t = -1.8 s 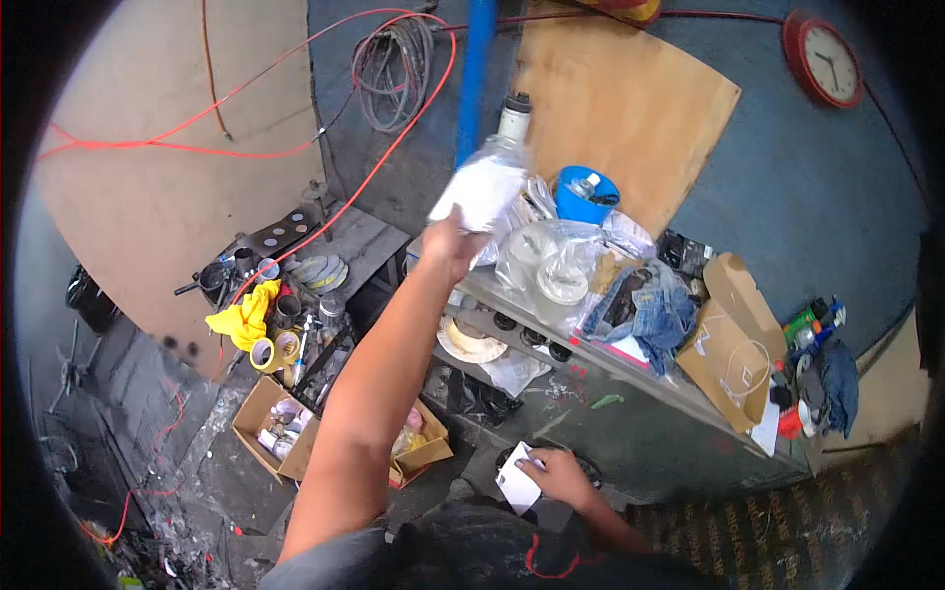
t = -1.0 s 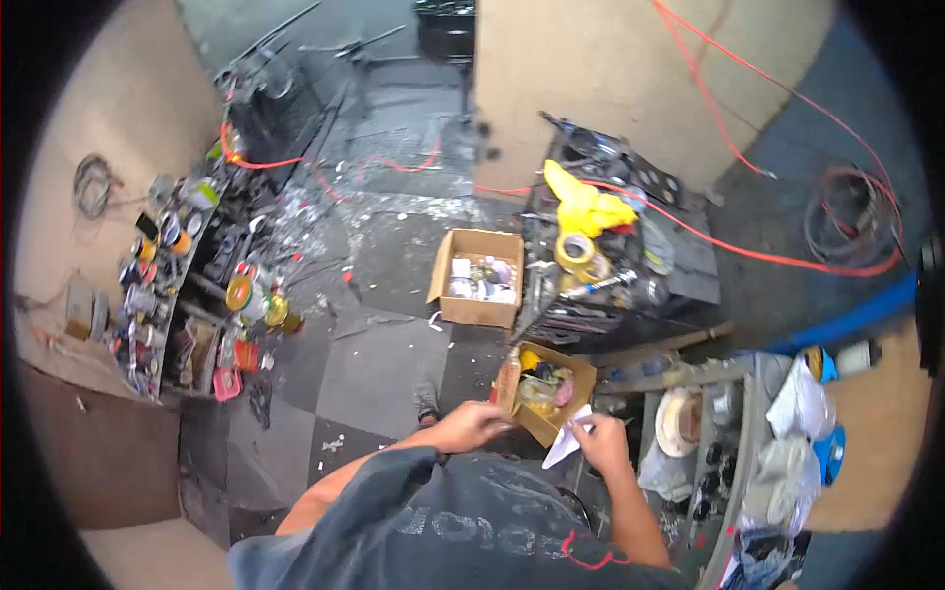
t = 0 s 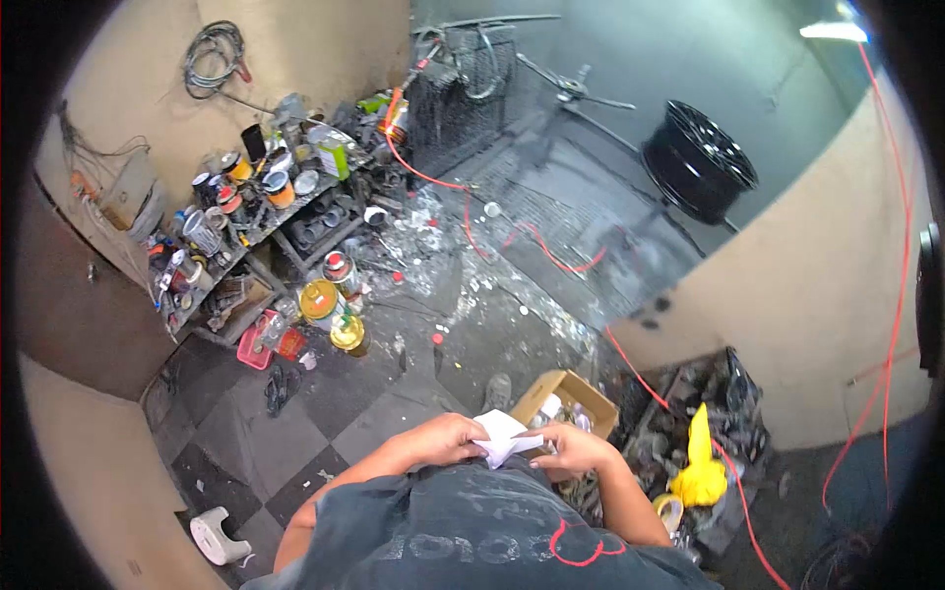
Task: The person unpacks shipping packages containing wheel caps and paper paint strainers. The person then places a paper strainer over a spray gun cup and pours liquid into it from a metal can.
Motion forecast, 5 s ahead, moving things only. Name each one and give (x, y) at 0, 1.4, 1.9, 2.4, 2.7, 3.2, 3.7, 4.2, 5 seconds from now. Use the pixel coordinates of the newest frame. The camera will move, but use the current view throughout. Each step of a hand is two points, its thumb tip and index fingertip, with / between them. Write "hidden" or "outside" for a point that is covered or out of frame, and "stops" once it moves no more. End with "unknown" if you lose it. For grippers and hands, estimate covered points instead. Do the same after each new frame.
white paper paint strainer: (503, 438) (455, 134) (367, 163) (340, 170) (345, 167) (392, 117) (447, 22) (455, 27) (459, 31)
metal can with green label: (334, 156) (334, 156) (334, 156) (332, 154) (351, 147) (472, 119) (506, 86) (513, 77) (502, 62)
small metal screw cap: hidden hidden (321, 119) (321, 133) (341, 120) (452, 82) (495, 48) (503, 42) (491, 17)
left hand: (480, 455)/(487, 445) (429, 133)/(437, 131) (358, 169)/(361, 161) (349, 165)/(346, 160) (352, 165)/(350, 158) (383, 120)/(388, 114) (441, 25)/(446, 19) (454, 29)/(454, 22) (489, 44)/(489, 38)
right hand: (530, 466)/(518, 444) (464, 127)/(456, 124) (383, 131)/(383, 134) (328, 161)/(341, 150) (355, 149)/(356, 146) (476, 120)/(479, 115) (509, 86)/(512, 83) (516, 77)/(517, 74) (506, 64)/(506, 58)

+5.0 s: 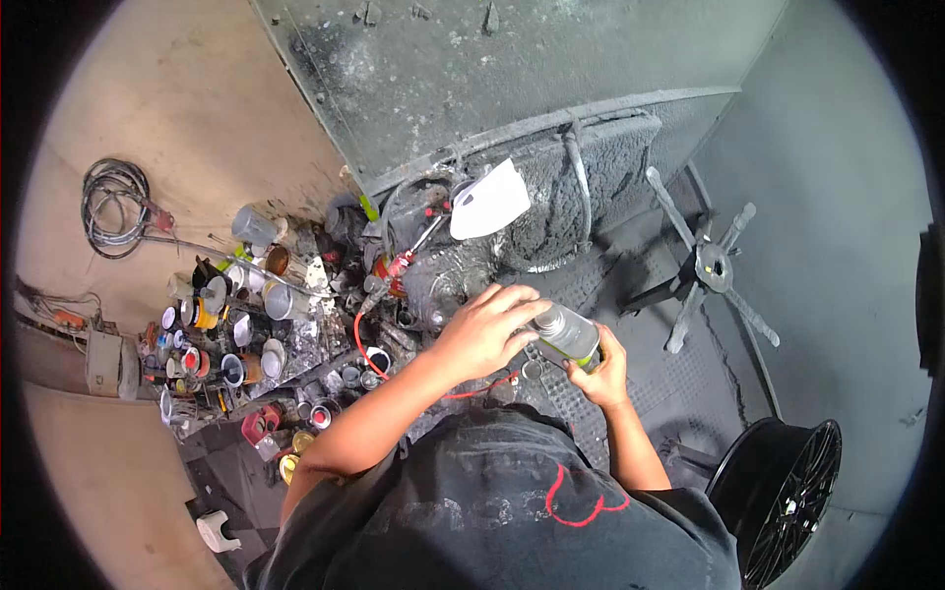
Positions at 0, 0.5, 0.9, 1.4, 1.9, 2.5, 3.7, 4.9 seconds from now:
white paper paint strainer: (489, 202) (489, 202) (489, 202) (489, 202) (489, 202) (489, 202) (489, 202) (477, 184)
metal can with green label: (569, 335) (565, 342) (563, 337) (545, 374) (539, 386) (532, 387) (504, 377) (568, 176)
small metal screw cap: (545, 317) (549, 323) (540, 316) hidden hidden hidden (416, 347) hidden
left hand: (533, 337)/(544, 308) (536, 339)/(552, 313) (536, 338)/(545, 311) (527, 382)/(518, 348) (524, 378)/(508, 363) (510, 396)/(506, 367) (445, 348)/(430, 359) (455, 222)/(453, 217)
right hand: (570, 362)/(583, 327) (566, 369)/(579, 328) (568, 364)/(578, 325) (562, 389)/(553, 355) (551, 396)/(543, 368) (548, 397)/(533, 369) (522, 388)/(513, 361) (598, 207)/(594, 145)

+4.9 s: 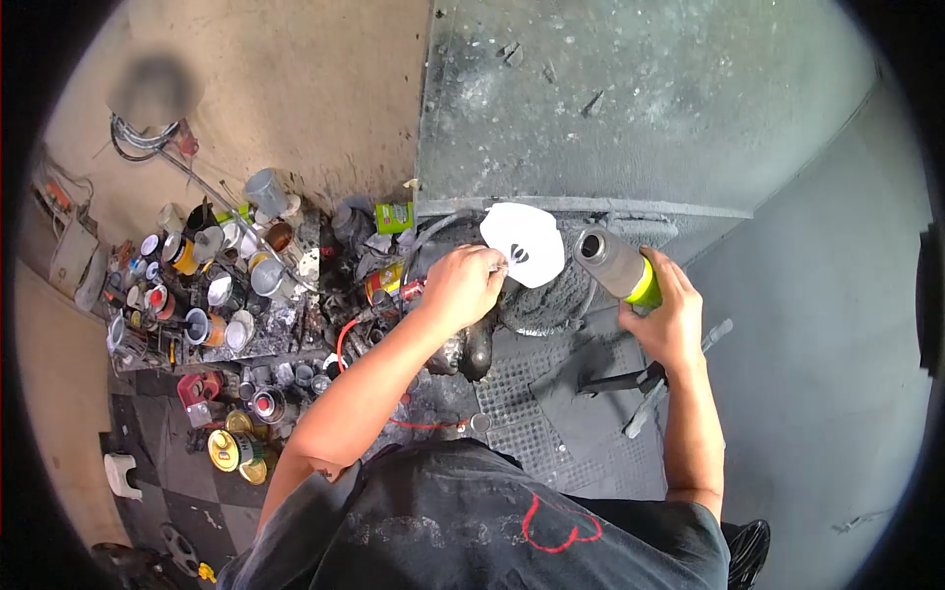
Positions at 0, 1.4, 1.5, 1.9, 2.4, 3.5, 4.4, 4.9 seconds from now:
metal can with green label: (620, 268) (613, 241) (615, 241) (615, 240) (619, 236) (335, 417) (257, 326) (257, 326)
small metal screw cap: hidden hidden hidden hidden (410, 366) (240, 504) (231, 488) (222, 398)
left hand: (501, 272)/(499, 266) (439, 282)/(440, 261) (424, 298)/(438, 294) (421, 357)/(433, 344) (413, 377)/(424, 362) (250, 508)/(241, 493) (240, 493)/(226, 481) (217, 443)/(189, 420)
right hand: (631, 300)/(648, 249) (612, 269)/(611, 210) (615, 268)/(612, 210) (616, 270)/(612, 211) (616, 268)/(612, 202) (330, 429)/(338, 403) (252, 426)/(256, 417) (224, 408)/(219, 397)

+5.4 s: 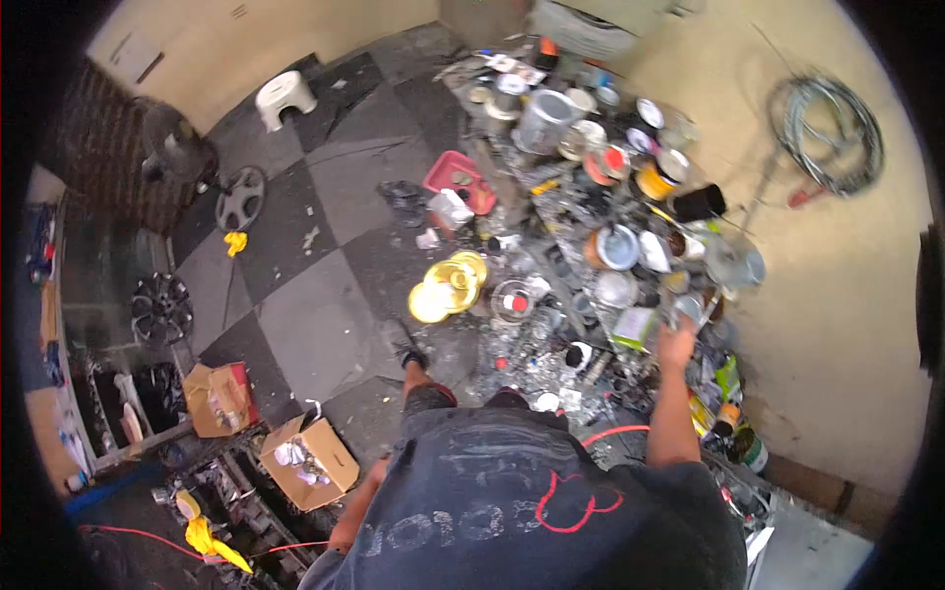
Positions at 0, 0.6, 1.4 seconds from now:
left hand: (387, 452)/(383, 459) (303, 357)/(304, 364) (308, 107)/(317, 109)
right hand: (665, 325)/(678, 313) (428, 313)/(433, 316) (408, 70)/(414, 75)

